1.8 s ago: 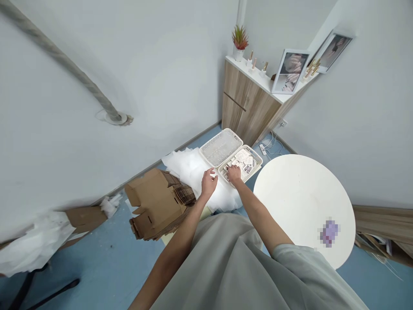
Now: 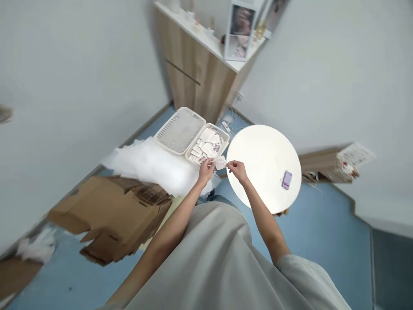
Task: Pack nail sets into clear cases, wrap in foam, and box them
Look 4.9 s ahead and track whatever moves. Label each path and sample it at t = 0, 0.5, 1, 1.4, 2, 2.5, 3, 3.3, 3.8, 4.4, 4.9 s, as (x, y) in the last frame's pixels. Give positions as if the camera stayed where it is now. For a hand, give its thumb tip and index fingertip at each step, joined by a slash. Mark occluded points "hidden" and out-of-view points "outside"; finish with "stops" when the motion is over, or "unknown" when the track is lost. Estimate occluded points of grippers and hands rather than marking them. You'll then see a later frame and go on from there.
white card of dark red press-on nails: (220, 163) (254, 175) (264, 163) (270, 168) (274, 171) (269, 166) (269, 167) (273, 171) (270, 167) (271, 167) (271, 170)
left hand: (216, 161)/(215, 160) (258, 177)/(254, 176) (272, 171)/(264, 161) (280, 172)/(272, 172) (285, 176)/(279, 175) (280, 176)/(271, 165) (276, 171)/(266, 164) (289, 178)/(282, 173) (282, 178)/(273, 164) (278, 172)/(272, 170) (279, 168)/(276, 165)
right hand: (228, 164)/(227, 166) (263, 173)/(262, 172) (281, 166)/(272, 158) (290, 171)/(277, 162) (295, 170)/(288, 171) (289, 169)/(284, 169) (286, 168)/(282, 170) (295, 171)/(288, 171) (291, 173)/(284, 173) (292, 171)/(285, 170) (292, 182)/(287, 177)

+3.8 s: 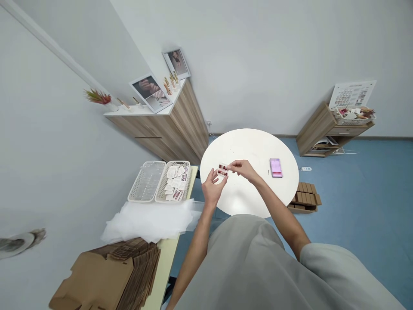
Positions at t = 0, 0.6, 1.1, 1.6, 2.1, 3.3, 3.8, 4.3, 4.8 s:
white card of dark red press-on nails: (223, 170) (224, 170) (224, 173) (226, 172) (224, 179) (219, 189) (225, 190) stops
left hand: (227, 176)/(215, 167) (219, 172)/(218, 174) (217, 169)/(216, 167) (220, 169)/(220, 165) (222, 172)/(218, 169) (180, 192)/(178, 190) (142, 226)/(140, 223) (135, 239)/(136, 235) (146, 224)/(143, 224)
right hand: (227, 167)/(229, 169) (227, 164)/(227, 166) (231, 176)/(230, 173) (232, 178)/(232, 176) (226, 183)/(229, 180) (204, 189)/(206, 187) (157, 222)/(159, 217) (162, 222)/(165, 223) (149, 219)/(153, 220)

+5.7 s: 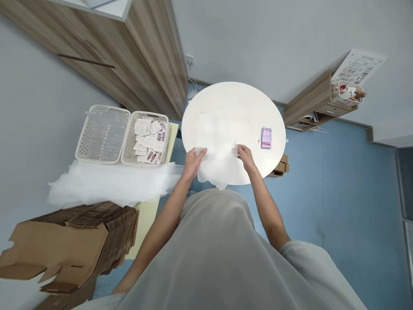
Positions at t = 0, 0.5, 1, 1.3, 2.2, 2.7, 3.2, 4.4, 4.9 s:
thin white foam sheet: (217, 149) (232, 140) (236, 144) (234, 147) (230, 150) (231, 150) (231, 152) (223, 140) (139, 157)
left hand: (208, 148)/(204, 153) (235, 151)/(234, 148) (225, 151)/(221, 151) (230, 153)/(226, 154) (222, 152)/(218, 153) (216, 166)/(215, 158) (212, 166)/(211, 158) (213, 146)/(211, 148) (132, 173)/(132, 175)
right hand: (236, 145)/(235, 147) (231, 148)/(230, 145) (237, 143)/(230, 145) (240, 144)/(235, 146) (241, 160)/(246, 164) (242, 156)/(248, 158) (246, 160)/(247, 161) (211, 157)/(208, 155) (157, 183)/(157, 184)

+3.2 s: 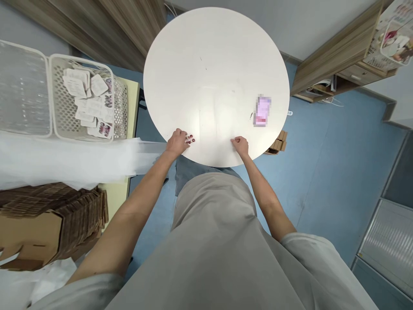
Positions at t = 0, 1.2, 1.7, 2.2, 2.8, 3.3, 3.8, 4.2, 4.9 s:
thin white foam sheet: (216, 127) (199, 114) (78, 131) (36, 160) (76, 163) stops
clear hinged plastic case: hidden hidden hidden hidden hidden hidden hidden (29, 98) (183, 134)
left hand: (189, 145)/(189, 135) (177, 123)/(178, 125) (61, 156)/(66, 157) outside (42, 125)/(31, 123) outside outside (3, 91)/(21, 92) (175, 131)/(174, 128)
right hand: (232, 140)/(234, 140) (178, 138)/(174, 135) (103, 170)/(105, 171) (71, 187)/(76, 184) (39, 126)/(45, 124) (29, 125)/(40, 121) (38, 128)/(53, 125) (54, 112)/(70, 105) (187, 135)/(193, 136)

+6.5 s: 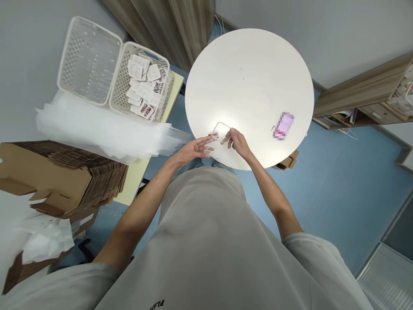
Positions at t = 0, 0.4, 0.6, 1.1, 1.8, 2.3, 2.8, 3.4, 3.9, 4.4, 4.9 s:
white card of dark red press-on nails: (214, 136) (214, 136) (214, 135) (215, 135) (211, 133) (212, 142) (212, 146) (211, 141) (214, 138) (217, 136) (205, 127)
clear hinged plastic case: (218, 138) (201, 134) (193, 133) (188, 136) (208, 133) (214, 135) (214, 138) (211, 139) (215, 138) (217, 135) (205, 127)
left hand: (211, 157)/(214, 137) (197, 142)/(200, 132) (189, 140)/(191, 131) (185, 144)/(186, 134) (203, 136)/(205, 130) (207, 136)/(210, 130) (206, 139)/(210, 133) (206, 135)/(210, 129) (211, 133)/(214, 126) (211, 137)/(209, 133) (201, 130)/(197, 127)
right hand: (231, 127)/(225, 137) (211, 119)/(211, 125) (213, 134)/(215, 127) (218, 139)/(218, 132) (213, 130)/(218, 129) (215, 141)/(216, 137) (225, 120)/(224, 131) (218, 134)/(218, 134) (220, 144)/(223, 147) (219, 138)/(222, 148) (207, 132)/(208, 138)

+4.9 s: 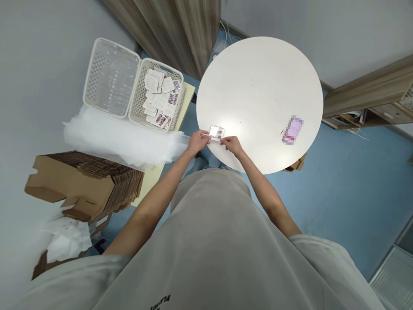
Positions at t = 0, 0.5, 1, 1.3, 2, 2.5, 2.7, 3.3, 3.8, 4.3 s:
thin white foam sheet: (130, 141) (130, 141) (130, 141) (130, 141) (126, 136) (112, 128) (121, 113) (220, 124) (243, 139) (239, 134)
left hand: (213, 137)/(209, 134) (208, 135)/(209, 131) (172, 142)/(174, 140) (132, 155)/(134, 156) (121, 158)/(124, 159) (113, 141)/(116, 140) (114, 126)/(131, 125) (221, 129)/(222, 134) (244, 145)/(243, 141) (229, 136)/(224, 135)
right hand: (218, 139)/(220, 144) (217, 138)/(217, 143) (187, 137)/(187, 137) (138, 149)/(140, 144) (136, 144)/(139, 145) (113, 130)/(120, 131) (134, 119)/(142, 122) (225, 134)/(222, 135) (244, 144)/(241, 139) (255, 142)/(255, 145)

